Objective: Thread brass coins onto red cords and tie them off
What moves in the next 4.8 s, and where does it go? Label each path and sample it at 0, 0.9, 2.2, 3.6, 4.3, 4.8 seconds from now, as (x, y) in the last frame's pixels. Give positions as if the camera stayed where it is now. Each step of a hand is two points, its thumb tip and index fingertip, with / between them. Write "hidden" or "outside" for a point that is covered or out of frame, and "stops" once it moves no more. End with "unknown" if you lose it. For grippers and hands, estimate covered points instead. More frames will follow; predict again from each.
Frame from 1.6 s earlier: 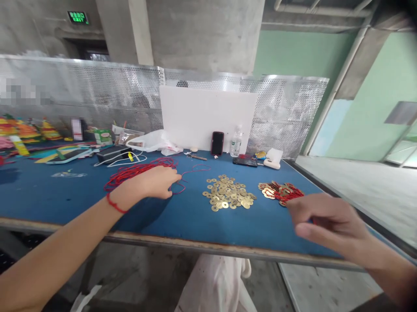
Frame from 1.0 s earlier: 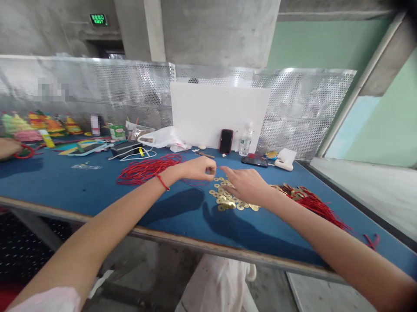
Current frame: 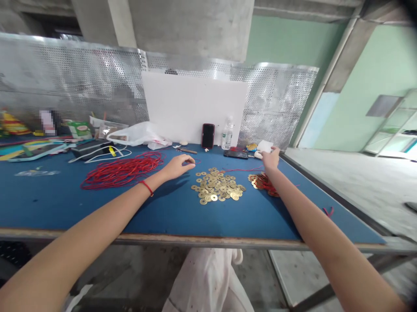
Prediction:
red cord: (236, 170) (252, 170) (214, 161) (236, 158) (212, 170) (211, 169)
brass coin: hidden (203, 174) (210, 160) (211, 168) hidden hidden
left hand: (196, 165)/(195, 164) (205, 176)/(205, 175) (213, 169)/(212, 157) (216, 165)/(216, 168) (212, 171)/(212, 175) (205, 169)/(204, 173)

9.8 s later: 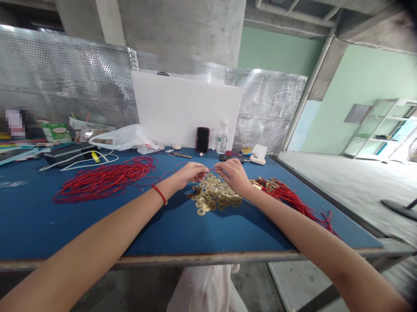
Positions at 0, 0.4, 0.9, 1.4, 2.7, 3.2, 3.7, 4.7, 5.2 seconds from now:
red cord: (211, 172) (215, 174) (214, 172) (214, 169) (215, 169) (212, 164) (192, 164) (211, 170) (215, 172)
left hand: (213, 171)/(208, 174) (218, 178)/(216, 181) (216, 171)/(212, 175) (216, 169)/(213, 172) (210, 160)/(209, 162) (207, 158)/(206, 160) (181, 152)/(181, 154) (210, 165)/(211, 167) (213, 171)/(216, 172)
right hand: (217, 170)/(214, 169) (217, 168)/(218, 171) (215, 168)/(216, 172) (214, 171)/(213, 171) (223, 168)/(221, 167) (206, 186)/(201, 184) (210, 175)/(204, 167) (211, 172)/(212, 172) (214, 169)/(217, 171)

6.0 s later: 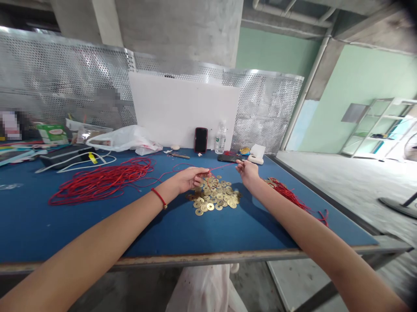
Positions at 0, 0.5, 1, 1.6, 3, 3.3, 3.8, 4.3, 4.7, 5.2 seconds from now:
red cord: (222, 167) (209, 176) (210, 176) (214, 175) (216, 162) (218, 164) (210, 180) stops
brass coin: (201, 180) hidden hidden hidden (194, 168) (194, 170) (191, 174) (197, 178) hidden hidden
left hand: (210, 171)/(209, 174) (213, 174)/(209, 177) (213, 174)/(209, 178) (216, 172)/(209, 177) (200, 164)/(199, 170) (200, 166)/(200, 172) (195, 172)/(192, 178) (200, 180)/(198, 180) (200, 185)/(198, 183) (201, 180)/(199, 181)
right hand: (241, 159)/(246, 160) (208, 178)/(206, 171) (211, 173)/(212, 180) (213, 172)/(215, 178) (244, 159)/(242, 161) (247, 163)/(246, 164) (235, 168)/(233, 167) (222, 185)/(219, 183) stops

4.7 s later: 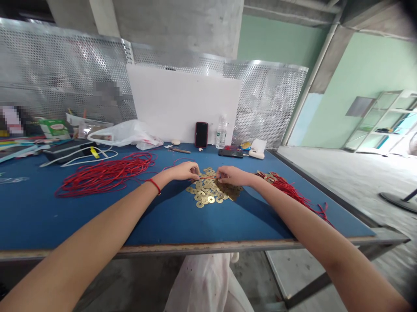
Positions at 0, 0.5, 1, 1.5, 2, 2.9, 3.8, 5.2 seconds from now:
red cord: (207, 178) (208, 175) (212, 167) (213, 170) (215, 171) (214, 167) stops
left hand: (200, 179)/(199, 177) (202, 174)/(200, 175) (211, 171)/(209, 167) (213, 172)/(210, 159) (214, 173)/(212, 165) (213, 168)/(211, 167) stops
right hand: (221, 181)/(218, 179) (221, 182)/(219, 178) (217, 167)/(213, 170) (217, 168)/(216, 171) (218, 169)/(216, 172) (221, 161)/(217, 160) (216, 165)/(216, 163) (213, 169)/(214, 165)

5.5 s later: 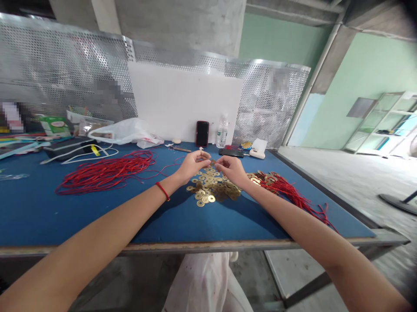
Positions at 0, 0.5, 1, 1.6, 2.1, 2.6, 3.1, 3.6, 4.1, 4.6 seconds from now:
red cord: (213, 162) (204, 161) (202, 164) (203, 165) (207, 166) (209, 164) (208, 164) (210, 166) stops
brass coin: hidden (199, 152) (192, 150) (190, 151) (198, 158) (201, 158) (201, 156) (205, 158) hidden hidden
brass coin: (213, 162) (205, 154) (198, 153) (194, 153) (202, 160) (205, 160) (205, 158) (209, 159) stops
left hand: (212, 162)/(210, 159) (204, 154)/(201, 151) (197, 153)/(195, 149) (192, 153)/(192, 150) (202, 160)/(202, 158) (204, 160)/(204, 158) (203, 159)/(204, 157) (206, 159)/(208, 158) (212, 162)/(211, 158) (213, 164)/(213, 160)
right hand: (216, 165)/(216, 168) (210, 172)/(210, 174) (206, 173)/(204, 177) (224, 155)/(225, 154) (214, 165)/(214, 161) (211, 169)/(210, 164) (212, 170)/(212, 164) (214, 167)/(215, 160) (213, 167)/(212, 161) (213, 164)/(215, 165)

